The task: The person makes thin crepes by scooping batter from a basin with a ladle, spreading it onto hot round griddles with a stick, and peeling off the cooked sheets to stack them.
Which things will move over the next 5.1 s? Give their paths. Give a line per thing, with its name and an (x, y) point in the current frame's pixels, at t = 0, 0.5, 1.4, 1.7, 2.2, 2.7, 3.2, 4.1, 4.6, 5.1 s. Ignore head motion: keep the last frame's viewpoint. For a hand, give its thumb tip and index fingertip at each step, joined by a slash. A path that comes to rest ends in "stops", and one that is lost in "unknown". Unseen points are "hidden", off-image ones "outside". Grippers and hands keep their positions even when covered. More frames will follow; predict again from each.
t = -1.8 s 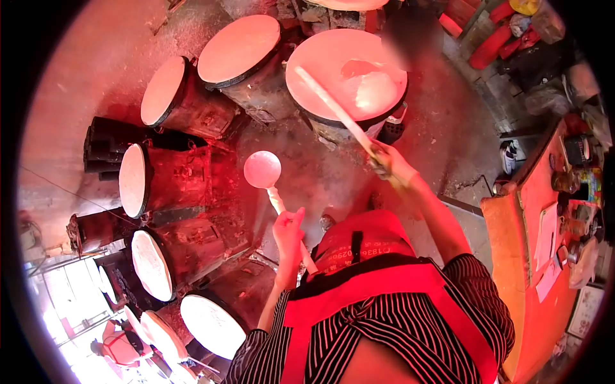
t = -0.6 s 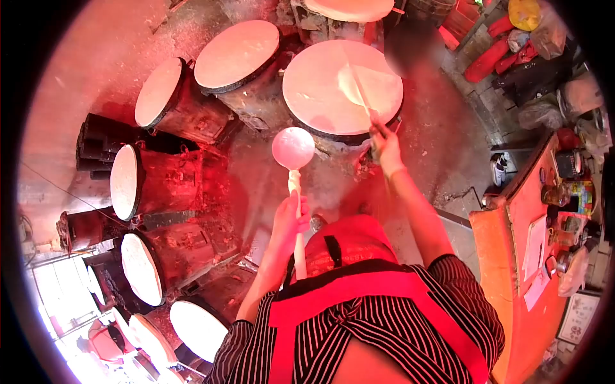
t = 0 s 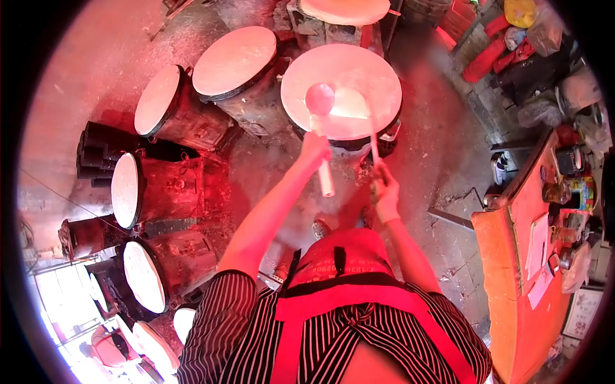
metal ladle with pale handle: (318, 126) (295, 132) (172, 306) (180, 338) (171, 342) (165, 345) (181, 376) (107, 288) (117, 277) (134, 300)
long flat wooden spreading stick: (375, 154) (391, 147) (199, 197) (162, 280) (156, 307) (142, 316) (132, 323) (102, 265) (125, 242) (134, 260)
thin round crepe: (144, 276) (144, 276) (144, 276) (144, 276) (141, 282) (118, 328) (158, 345) (162, 349) stops
left hand: (328, 136)/(324, 140) (303, 144)/(300, 149) (178, 304)/(184, 307) (183, 337)/(186, 337) (173, 344)/(172, 337) (167, 347)/(164, 340) (181, 376)/(180, 371) (112, 292)/(113, 295) (124, 276)/(123, 278) (133, 299)/(137, 302)
right hand: (376, 173)/(378, 161) (391, 149)/(390, 138) (229, 201)/(228, 196) (168, 263)/(167, 258) (149, 294)/(147, 292) (100, 346)/(101, 347) (137, 328)/(139, 326) (103, 243)/(99, 251) (131, 237)/(127, 237) (135, 260)/(134, 260)

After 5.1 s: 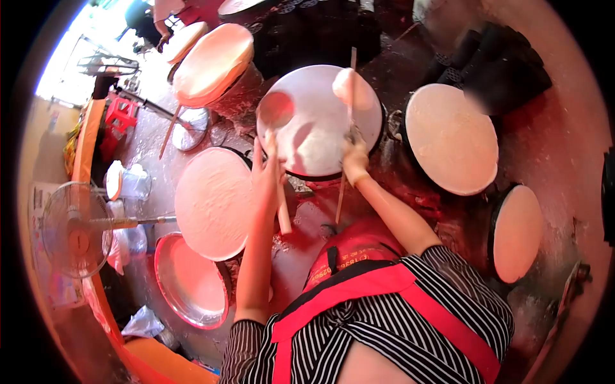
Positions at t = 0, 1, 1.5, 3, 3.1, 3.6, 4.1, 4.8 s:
metal ladle with pale handle: (272, 144) (260, 246) (293, 260) (230, 290) (223, 304) (228, 306) (263, 284) (302, 254)
long flat wooden spreading stick: (349, 130) (356, 131) (343, 135) (286, 185) (262, 175) (332, 200) (368, 190) (380, 135)
left hand: (273, 152)/(268, 141) (271, 250)/(276, 241) (292, 266)/(306, 252) (231, 299)/(246, 293) (231, 313)/(241, 306) (231, 314)/(245, 309) (271, 294)/(283, 287) (300, 266)/(311, 250)
right hand: (348, 136)/(349, 127) (351, 130)/(345, 119) (363, 139)/(352, 136) (288, 194)/(286, 183) (262, 174)/(260, 177) (332, 202)/(332, 198) (375, 196)/(368, 190) (378, 134)/(375, 128)

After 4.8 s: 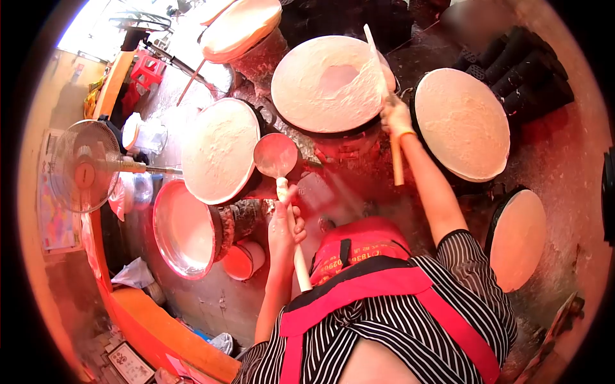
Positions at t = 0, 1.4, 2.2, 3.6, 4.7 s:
metal ladle with pale handle: (283, 190) (273, 188) (274, 125) (183, 266) (163, 227)
long flat wooden spreading stick: (386, 102) (372, 110) (382, 121) (183, 176) (274, 16)
thin round crepe: (221, 151) (221, 151) (221, 151) (205, 161) (237, 27)
left hand: (277, 200)/(293, 190) (277, 195)/(286, 198) (278, 128)/(285, 131) (181, 269)/(189, 266) (160, 235)/(164, 226)
right hand: (384, 99)/(382, 96) (369, 114)/(372, 107) (381, 119)/(379, 111) (184, 158)/(188, 155) (268, 17)/(268, 20)

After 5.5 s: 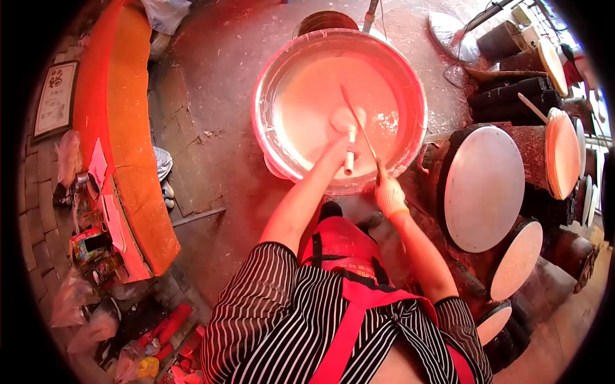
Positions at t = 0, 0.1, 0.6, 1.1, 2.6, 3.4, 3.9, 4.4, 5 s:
metal ladle with pale handle: (350, 134) (361, 135) (341, 2) (449, 146) (488, 218) (389, 216) (402, 245) (408, 273) (397, 279)
long flat wooden spreading stick: (372, 154) (384, 172) (433, 172) (470, 212) (489, 243) (481, 228) (490, 234) (495, 234) (482, 260)
left hand: (351, 134)/(356, 140) (364, 133)/(366, 140) (344, 18)/(348, 57) (446, 156)/(434, 155) (478, 240)/(474, 239) (392, 234)/(393, 231) (409, 257)/(408, 257) (399, 278)/(412, 279) (395, 283)/(402, 277)
right hand: (377, 180)/(381, 157) (387, 204)/(393, 179) (427, 235)/(441, 216) (455, 255)/(468, 238) (482, 245)/(491, 243) (485, 229)/(490, 219) (491, 239)/(494, 228) (498, 239)/(499, 228) (484, 279)/(483, 270)

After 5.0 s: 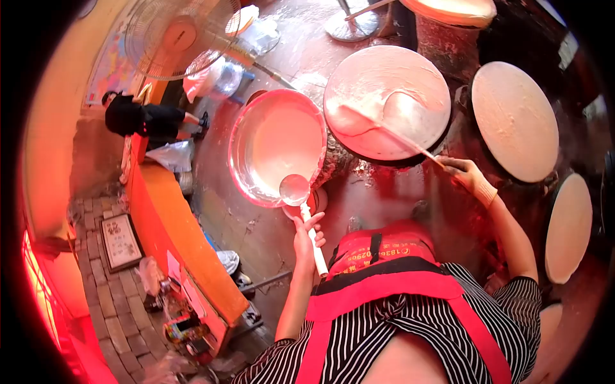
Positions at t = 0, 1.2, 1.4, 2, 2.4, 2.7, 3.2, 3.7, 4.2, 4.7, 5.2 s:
metal ladle with pale handle: (306, 215) (244, 233) (249, 232) (275, 226) (301, 221) (298, 210) (307, 197) (326, 172) (322, 154) (281, 185) (342, 198)
long flat wooden spreading stick: (418, 149) (331, 159) (358, 175) (374, 186) (433, 150) (401, 142) (429, 161) (403, 174) (391, 176) (393, 188) (501, 182)
left hand: (298, 216)/(321, 214) (246, 240)/(258, 240) (251, 240)/(262, 240) (277, 233)/(291, 236) (305, 233)/(321, 231) (296, 227)/(309, 223) (307, 207)/(316, 210) (329, 179)/(330, 185) (324, 154)/(324, 162) (283, 189)/(283, 196) (332, 201)/(341, 210)
right hand: (445, 163)/(437, 157) (329, 160)/(336, 154) (355, 173)/(357, 171) (373, 177)/(373, 181) (438, 162)/(438, 150) (409, 156)/(411, 143) (425, 172)/(432, 161) (407, 199)/(410, 186) (393, 186)/(398, 173) (386, 208)/(395, 196) (494, 212)/(497, 214)

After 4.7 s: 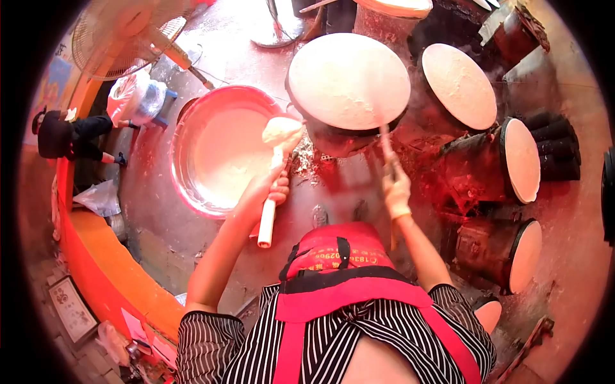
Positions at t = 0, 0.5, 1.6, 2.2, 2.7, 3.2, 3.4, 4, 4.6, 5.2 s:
metal ladle with pale handle: (278, 161) (364, 154) (497, 107) (378, 41) (371, 50) (392, 71) (429, 84) (561, 173) (552, 173) (532, 148)
long flat wooden spreading stick: (386, 149) (470, 126) (554, 168) (528, 8) outside (391, 4) (476, 100) (560, 208) (537, 205) (531, 178)
thin round crepe: (522, 159) (522, 159) (527, 157) (509, 36) outside stops
left hand: (281, 165)/(282, 174) (355, 158)/(366, 167) (490, 103)/(503, 114) (378, 43)/(382, 54) (370, 57)/(382, 57) (394, 78)/(401, 85) (435, 94)/(432, 100) (555, 170)/(555, 166) (548, 178)/(548, 174) (532, 159)/(530, 162)
right hand: (385, 169)/(388, 157) (472, 151)/(473, 153) (550, 180)/(551, 183) outside/(521, 1) outside (416, 22)/(416, 18) (487, 130)/(483, 125) (550, 227)/(560, 218) (534, 205)/(540, 203) (532, 175)/(528, 175)

